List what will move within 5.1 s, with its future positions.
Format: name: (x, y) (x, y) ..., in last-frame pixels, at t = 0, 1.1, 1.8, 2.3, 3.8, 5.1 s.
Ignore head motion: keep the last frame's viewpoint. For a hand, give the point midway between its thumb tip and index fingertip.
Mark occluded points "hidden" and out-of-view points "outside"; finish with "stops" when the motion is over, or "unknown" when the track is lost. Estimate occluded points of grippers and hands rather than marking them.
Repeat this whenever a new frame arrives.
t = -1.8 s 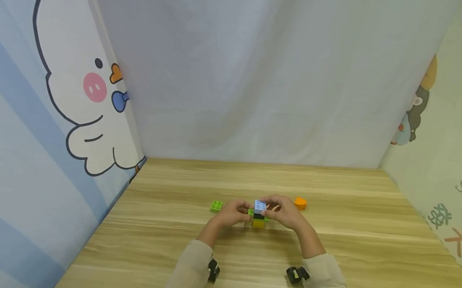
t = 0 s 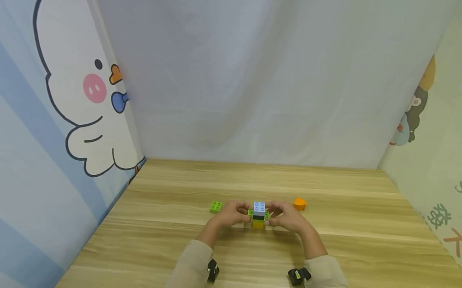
left hand: (249, 211) (248, 211) (239, 207) (227, 206) (215, 200) (213, 200)

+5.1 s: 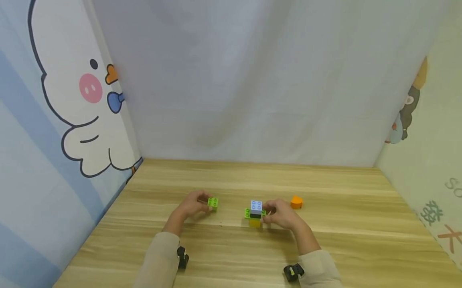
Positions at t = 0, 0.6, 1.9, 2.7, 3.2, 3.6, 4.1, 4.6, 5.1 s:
lime green square brick: (213, 203) (217, 202) (239, 198) (250, 199) (254, 199) (257, 200) stops
left hand: (210, 200) (214, 200) (235, 195) (246, 196) (249, 196) (252, 196) (253, 198) stops

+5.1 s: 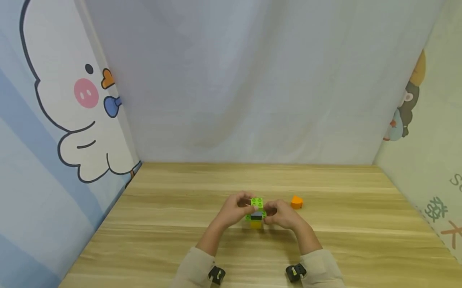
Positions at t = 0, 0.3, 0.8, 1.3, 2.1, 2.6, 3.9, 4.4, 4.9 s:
left hand: (253, 200) (253, 199) (248, 204) (245, 209) stops
right hand: (257, 213) (258, 214) (257, 214) (257, 214) (259, 209) (267, 207) (293, 201) (292, 201) (289, 199)

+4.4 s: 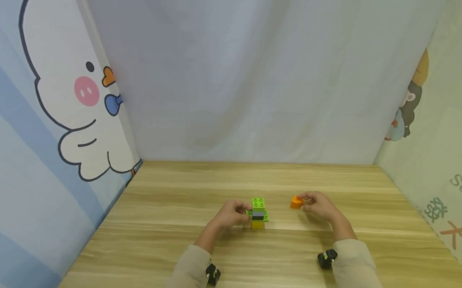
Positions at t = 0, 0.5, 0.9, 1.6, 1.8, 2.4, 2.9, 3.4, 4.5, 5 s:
orange curved brick: (297, 202) (295, 201) (294, 200) (295, 199) (293, 197) (291, 196) (285, 195) (278, 196) (266, 196) (260, 197)
right hand: (293, 201) (291, 199) (288, 199) (288, 198) (286, 197) (285, 195) (279, 192) (273, 193) (260, 193) (254, 194)

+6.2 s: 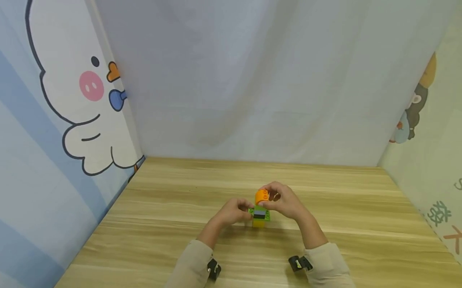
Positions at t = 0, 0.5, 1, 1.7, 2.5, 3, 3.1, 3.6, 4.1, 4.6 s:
light blue square brick: (260, 212) (260, 212) (260, 212) (260, 212) (260, 212) (260, 212) (260, 212) (259, 207) (259, 203) (258, 199)
lime green square brick: (259, 207) (259, 207) (259, 207) hidden hidden hidden hidden hidden (257, 198) (259, 193)
orange curved brick: (262, 196) (261, 196) (261, 196) (261, 199) (261, 199) (261, 198) (261, 199) (261, 192) (261, 187) (260, 183)
right hand: (256, 196) (256, 197) (256, 196) (255, 200) (255, 200) (256, 201) (256, 201) (256, 191) (257, 184) (258, 185)

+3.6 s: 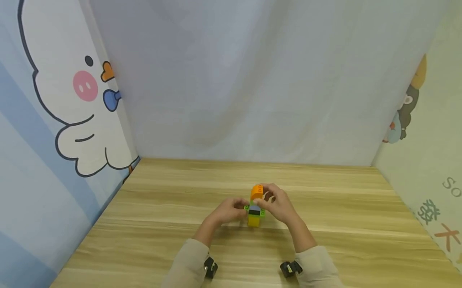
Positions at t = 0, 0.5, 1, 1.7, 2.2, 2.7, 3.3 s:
light blue square brick: (255, 207) (255, 203) (254, 199) (255, 194) (254, 194) (254, 195) (254, 198)
lime green square brick: hidden (253, 198) (255, 193) (256, 188) (254, 188) (254, 190) (254, 192)
orange curved brick: (257, 192) (257, 187) (255, 183) (256, 180) (255, 180) (255, 183) (254, 186)

